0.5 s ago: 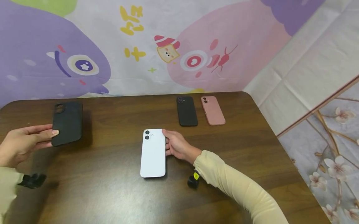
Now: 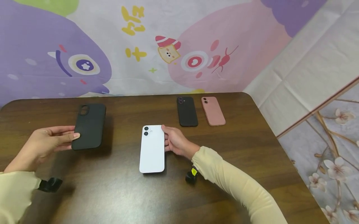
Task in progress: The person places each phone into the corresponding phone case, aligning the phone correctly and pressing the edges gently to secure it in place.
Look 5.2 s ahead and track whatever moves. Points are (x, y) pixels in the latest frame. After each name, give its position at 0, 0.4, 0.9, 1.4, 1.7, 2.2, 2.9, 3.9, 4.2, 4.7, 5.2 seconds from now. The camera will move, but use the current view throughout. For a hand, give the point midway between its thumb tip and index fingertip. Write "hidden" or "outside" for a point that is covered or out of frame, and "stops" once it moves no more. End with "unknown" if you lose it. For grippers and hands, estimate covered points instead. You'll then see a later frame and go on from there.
white smartphone: (152, 149) (150, 147) (149, 145) (149, 144) (149, 144) (147, 144) (146, 145) (145, 145) (145, 146) (147, 152) (150, 166)
black phone case: (89, 126) (103, 132) (119, 137) (130, 142) (134, 143) (138, 144) (142, 144) (145, 144) (145, 145) (147, 151) (150, 166)
left hand: (81, 131) (96, 136) (110, 141) (120, 144) (125, 144) (129, 146) (133, 147) (136, 146) (137, 145) (134, 138) (138, 145)
right hand: (158, 128) (156, 126) (155, 125) (155, 123) (155, 123) (154, 123) (153, 123) (148, 126) (149, 127) (145, 133) (139, 142)

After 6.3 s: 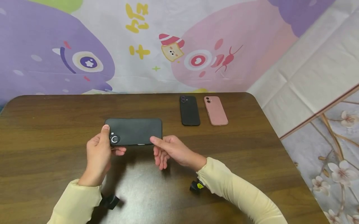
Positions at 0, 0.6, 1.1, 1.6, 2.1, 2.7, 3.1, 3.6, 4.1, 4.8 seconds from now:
left hand: (115, 130) (118, 131) (118, 131) (118, 129) (119, 128) (120, 127) (118, 126) (136, 130) (150, 134) (155, 135)
right hand: (155, 146) (160, 142) (162, 139) (161, 138) (164, 137) (165, 136) (163, 136) (159, 137) stops

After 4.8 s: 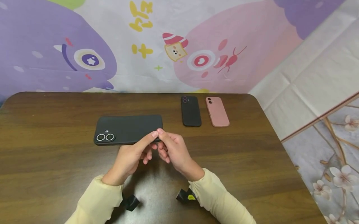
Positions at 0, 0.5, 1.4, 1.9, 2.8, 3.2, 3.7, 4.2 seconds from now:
white smartphone: (129, 129) (130, 127) (128, 129) (128, 129) (131, 129) (139, 123) (135, 122) (143, 132)
black phone case: (129, 129) (130, 127) (128, 129) (128, 129) (131, 129) (139, 123) (135, 122) (143, 132)
left hand: (156, 136) (155, 140) (150, 143) (149, 143) (151, 142) (147, 130) (138, 128) (141, 136)
right hand: (160, 139) (162, 138) (156, 148) (157, 144) (158, 143) (162, 138) (163, 137) (161, 122)

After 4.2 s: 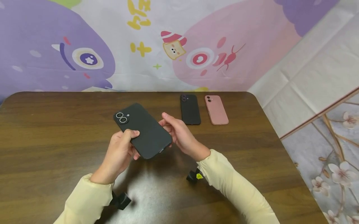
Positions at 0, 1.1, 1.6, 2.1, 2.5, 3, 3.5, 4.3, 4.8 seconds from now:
white smartphone: (142, 131) (148, 135) (144, 123) (137, 122) (129, 126) (127, 126) (128, 126) (143, 121) (155, 118)
black phone case: (142, 131) (148, 135) (144, 123) (137, 122) (129, 126) (127, 126) (128, 126) (143, 121) (155, 118)
left hand: (140, 135) (135, 133) (137, 134) (130, 130) (152, 130) (148, 134) (147, 137) (132, 133) (139, 132)
right hand: (160, 121) (166, 114) (166, 114) (163, 118) (158, 123) (156, 133) (156, 134) (167, 126) (159, 132)

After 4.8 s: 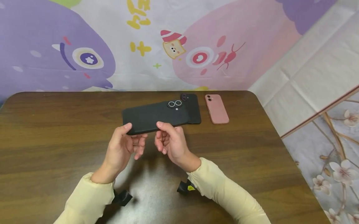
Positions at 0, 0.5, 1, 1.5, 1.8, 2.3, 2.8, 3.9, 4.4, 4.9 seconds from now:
white smartphone: (155, 117) (160, 116) (160, 114) (155, 125) (154, 121) (152, 118) (155, 117) (157, 109) (155, 108) hidden
black phone case: (155, 117) (160, 116) (160, 114) (155, 125) (154, 121) (152, 118) (155, 117) (157, 109) (155, 108) hidden
left hand: (139, 131) (143, 132) (147, 135) (142, 134) (144, 135) (144, 130) (147, 124) (150, 116) (148, 115) unknown
right hand: (159, 131) (154, 128) (153, 125) (159, 134) (158, 130) (162, 118) (164, 119) (164, 111) (162, 110) unknown

